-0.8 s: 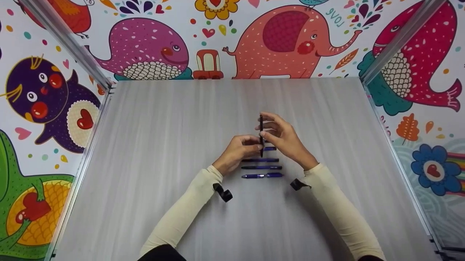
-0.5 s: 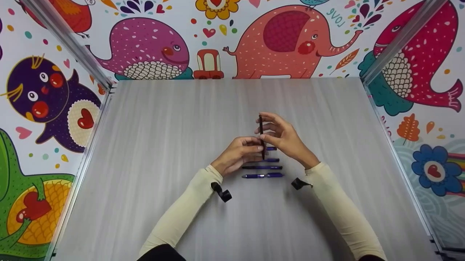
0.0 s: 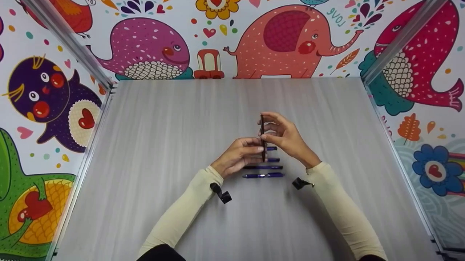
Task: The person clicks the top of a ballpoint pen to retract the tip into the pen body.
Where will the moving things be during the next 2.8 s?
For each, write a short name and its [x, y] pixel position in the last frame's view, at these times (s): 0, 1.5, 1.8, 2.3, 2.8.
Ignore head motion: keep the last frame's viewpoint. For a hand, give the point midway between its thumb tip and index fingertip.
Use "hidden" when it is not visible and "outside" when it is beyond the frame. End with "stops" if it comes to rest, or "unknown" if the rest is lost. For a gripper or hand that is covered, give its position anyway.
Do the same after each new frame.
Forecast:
left hand: [262, 150] [250, 141] [247, 137] stops
right hand: [261, 129] [274, 128] [274, 129] [275, 134] [274, 138]

